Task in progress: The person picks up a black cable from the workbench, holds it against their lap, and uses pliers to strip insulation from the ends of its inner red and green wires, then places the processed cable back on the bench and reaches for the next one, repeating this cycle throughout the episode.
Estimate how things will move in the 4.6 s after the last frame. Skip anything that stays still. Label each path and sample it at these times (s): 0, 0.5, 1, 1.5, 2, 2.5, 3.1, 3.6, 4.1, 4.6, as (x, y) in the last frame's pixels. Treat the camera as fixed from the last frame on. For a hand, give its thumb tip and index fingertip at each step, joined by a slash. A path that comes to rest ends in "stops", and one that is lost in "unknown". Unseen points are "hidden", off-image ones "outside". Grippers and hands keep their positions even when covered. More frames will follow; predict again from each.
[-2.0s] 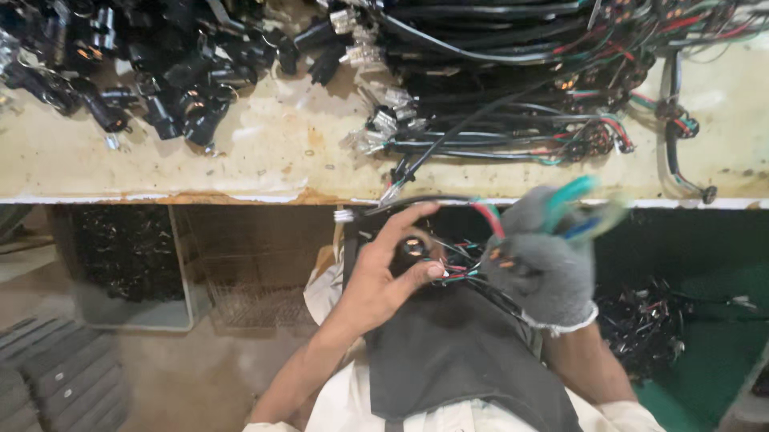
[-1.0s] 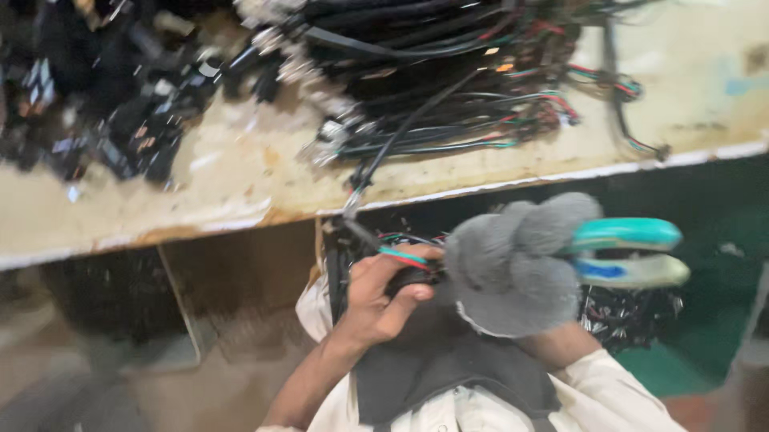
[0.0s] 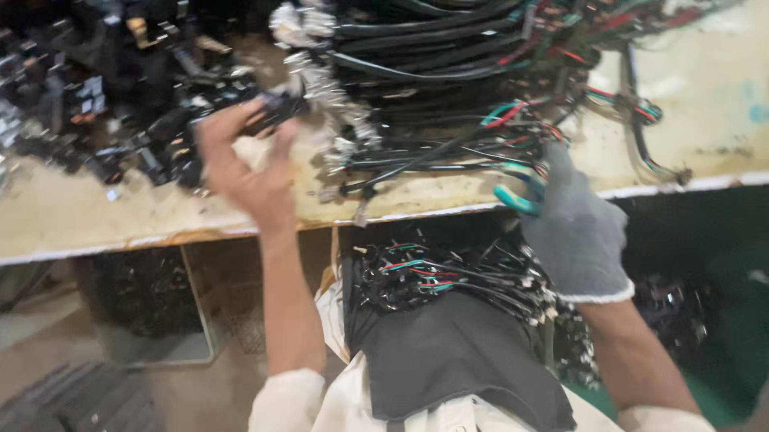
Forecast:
teal-handled pliers: (521, 190) (500, 331) (663, 291) (418, 160) (459, 205) (523, 201) (646, 243) (557, 127) (600, 133) (580, 164)
black key switch barrel: (274, 113) (455, 277) (442, 284) hidden hidden hidden hidden hidden hidden hidden
black cable with colored wires: hidden (457, 214) (423, 220) (489, 281) hidden hidden hidden hidden hidden hidden
black key switch barrel: hidden (280, 111) (280, 111) (280, 111) (273, 103) (415, 243) (427, 273) hidden hidden hidden
black cable with colored wires: (433, 154) (379, 136) (379, 136) (379, 136) (388, 173) (391, 182) (359, 201) (458, 274) hidden hidden
left hand: (297, 124)/(256, 109) (462, 274)/(469, 252) (459, 291)/(461, 262) (486, 337)/(500, 292) (281, 132)/(295, 100) (425, 258)/(432, 226) (442, 277)/(441, 247) (414, 301)/(431, 246) (225, 135)/(216, 105) (210, 164)/(182, 136)
right hand: (529, 192)/(559, 153) (484, 296)/(475, 274) (547, 274)/(544, 269) (414, 169)/(418, 131) (478, 200)/(478, 185) (472, 226)/(476, 202) (528, 249)/(528, 234) (563, 148)/(577, 127) (579, 126)/(597, 119) (577, 171)/(597, 151)

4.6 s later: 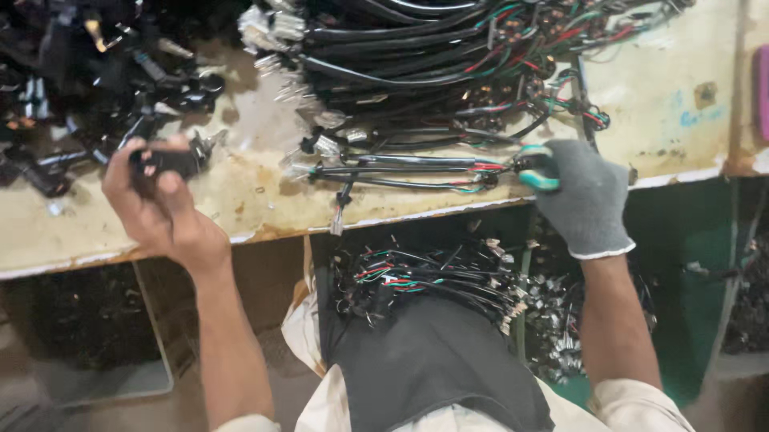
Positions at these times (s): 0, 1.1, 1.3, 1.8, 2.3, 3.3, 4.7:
teal-handled pliers: (538, 168) (441, 327) (509, 274) (546, 200) (481, 197) (474, 204) (470, 231)
black key switch barrel: hidden (404, 259) (413, 267) (406, 302) hidden hidden hidden
black cable with colored wires: (415, 163) (354, 213) (366, 215) (363, 230) hidden hidden hidden
black key switch barrel: (168, 161) (190, 166) (190, 166) (190, 166) (190, 166) (362, 252) (394, 270)
black cable with colored wires: hidden (403, 185) (403, 185) (403, 185) (403, 185) (383, 189) (336, 230)
left hand: (171, 172)/(138, 142) (426, 271)/(437, 247) (431, 273)/(434, 247) (437, 315)/(437, 279) (367, 264)/(352, 230) (360, 284)/(347, 241) (421, 271)/(416, 246)
right hand: (536, 175)/(552, 156) (443, 307)/(433, 294) (465, 259)/(472, 255) (516, 233)/(516, 241) (493, 197)/(477, 174) (504, 208)/(466, 175) (438, 252)/(438, 248)

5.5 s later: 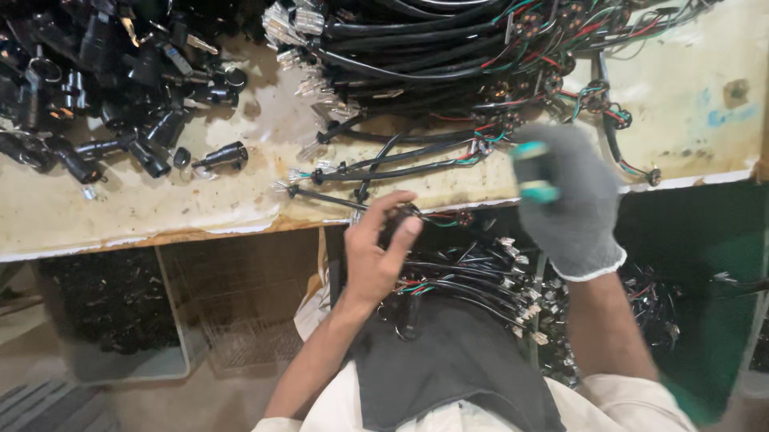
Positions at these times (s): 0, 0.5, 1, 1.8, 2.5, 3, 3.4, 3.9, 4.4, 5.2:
teal-handled pliers: (536, 172) (491, 194) (473, 178) (591, 266) (474, 222) (474, 192) (494, 232) (424, 202) (468, 228) (466, 149)
black key switch barrel: (398, 224) (387, 203) (390, 214) (408, 280) hidden hidden hidden hidden hidden hidden
black cable with colored wires: (361, 206) (361, 206) (361, 206) (361, 206) (393, 181) (374, 183) (332, 225) (336, 212) (376, 229) (398, 266)
black cable with colored wires: (402, 172) (410, 183) (413, 157) (358, 266) hidden hidden hidden hidden hidden hidden
black key switch barrel: (223, 156) (223, 156) (223, 156) (223, 156) (220, 156) (378, 242) (394, 254) (392, 233) (403, 266) hidden
left hand: (421, 216)/(412, 191) (401, 198)/(396, 175) (404, 218)/(404, 193) (429, 278)/(430, 252) (251, 165)/(226, 127) (417, 257)/(400, 227) (415, 256)/(418, 222) (409, 235)/(408, 210) (419, 263)/(417, 241) (409, 288)/(436, 246)
right hand: (511, 163)/(512, 133) (517, 196)/(496, 173) (489, 176)/(496, 157) (508, 265)/(513, 268) (479, 201)/(482, 189) (468, 179)/(481, 151) (447, 227)/(445, 213) (420, 211)/(420, 185) (428, 239)/(433, 235) (479, 149)/(470, 113)

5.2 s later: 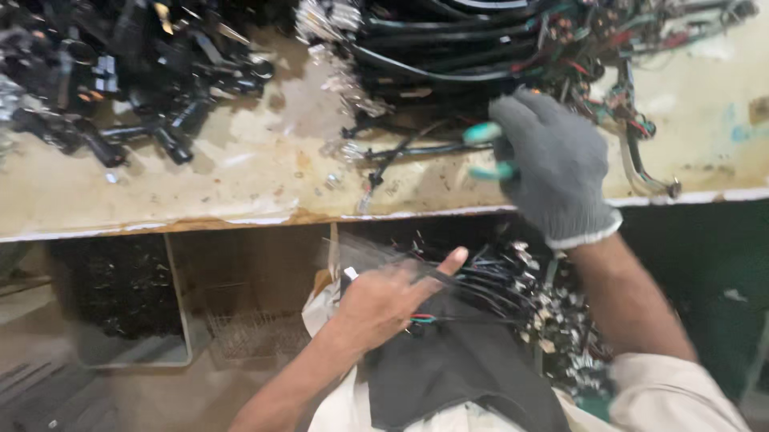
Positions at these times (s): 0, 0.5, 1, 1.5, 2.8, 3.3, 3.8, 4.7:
teal-handled pliers: (489, 152) (412, 149) (498, 187) (496, 205) (528, 171) (629, 174) (498, 304) outside
black key switch barrel: hidden hidden hidden hidden hidden (312, 196) (434, 260) (380, 240)
black cable with colored wires: hidden hidden (413, 156) hidden (427, 150) (458, 152) (410, 180) hidden
left hand: (420, 288)/(451, 247) (188, 108)/(126, 68) (281, 140)/(226, 104) (254, 75)/(255, 67) (275, 135)/(255, 116) (356, 207)/(318, 171) (452, 276)/(456, 243) (377, 245)/(391, 218)
right hand: (501, 153)/(497, 116) (429, 154)/(434, 135) (483, 182)/(495, 142) (525, 209)/(509, 174) (522, 178)/(525, 154) (560, 195)/(576, 188) (478, 291)/(474, 271) outside

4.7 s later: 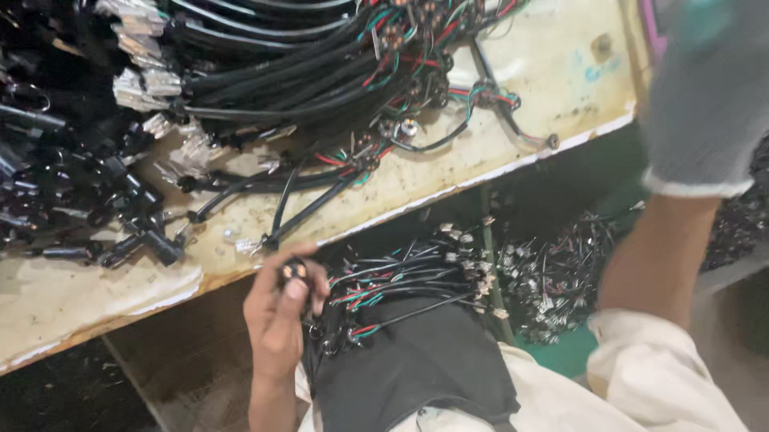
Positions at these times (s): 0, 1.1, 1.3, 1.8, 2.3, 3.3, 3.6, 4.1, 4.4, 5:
teal-handled pliers: (703, 18) (501, 309) (423, 324) (540, 224) (596, 81) (482, 102) (467, 142) (509, 138) (487, 161) (468, 118)
black key switch barrel: (296, 276) (379, 290) (378, 281) (392, 284) hidden hidden hidden hidden hidden hidden
black cable with colored wires: (499, 102) (444, 197) (424, 192) (428, 191) (451, 317) hidden hidden hidden hidden hidden
black key switch barrel: hidden hidden hidden hidden hidden (148, 247) (294, 261) (410, 251) (427, 208) (423, 193)
black cable with colored wires: (433, 144) (433, 144) (433, 144) (433, 144) (433, 144) (433, 144) (414, 170) (415, 170) (394, 181) (399, 165)
left hand: (292, 284)/(303, 248) (394, 289)/(398, 273) (404, 282)/(404, 265) (416, 289)/(410, 264) (423, 300)/(436, 264) (167, 247)/(131, 241) (282, 261)/(296, 238) (423, 262)/(412, 228) (450, 206)/(429, 182) (443, 187)/(433, 183)
right hand: (653, 64)/(658, 44) (437, 273)/(434, 269) (423, 288)/(409, 277) (475, 242)/(469, 228) (528, 81)/(534, 75) (483, 119)/(473, 85) (453, 159)/(452, 138) (461, 157)/(466, 150) (447, 173)/(446, 168) (449, 130)/(458, 125)

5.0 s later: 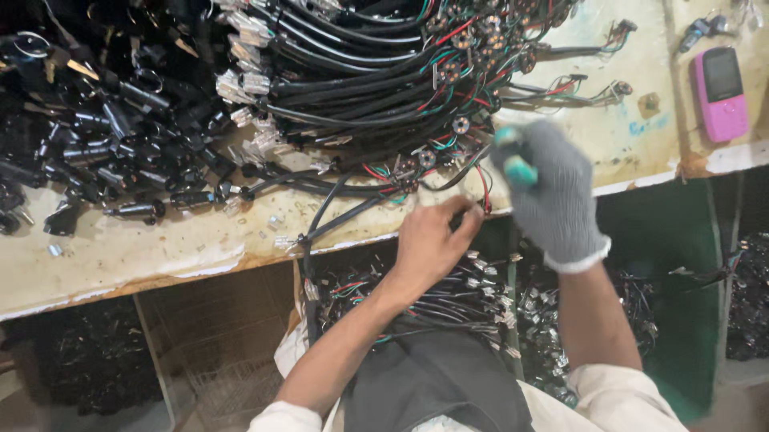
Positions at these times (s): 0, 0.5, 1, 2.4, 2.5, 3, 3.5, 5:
teal-handled pliers: (514, 156) (458, 216) (453, 288) (398, 226) (407, 215) (419, 244) (483, 183) (506, 223)
black key switch barrel: (459, 220) (375, 270) (402, 276) hidden hidden hidden hidden hidden
black cable with colored wires: (445, 186) (423, 210) (405, 214) hidden hidden hidden hidden hidden
black key switch barrel: hidden hidden hidden hidden hidden hidden (340, 261) (380, 294)
black cable with colored wires: hidden hidden hidden (326, 190) (329, 207) (352, 192) (363, 192) (346, 223)
left hand: (479, 217)/(470, 212) (395, 279)/(392, 253) (417, 276)/(422, 261) (412, 352)/(401, 335) (396, 333)/(388, 314) (230, 167)/(205, 148) (346, 274)/(350, 242) (396, 304)/(392, 276)
right hand: (494, 164)/(503, 161) (466, 222)/(470, 198) (436, 269)/(435, 241) (421, 227)/(406, 196) (419, 225)/(409, 198) (425, 230)/(417, 214) (437, 215)/(446, 201) (444, 240)/(441, 233)

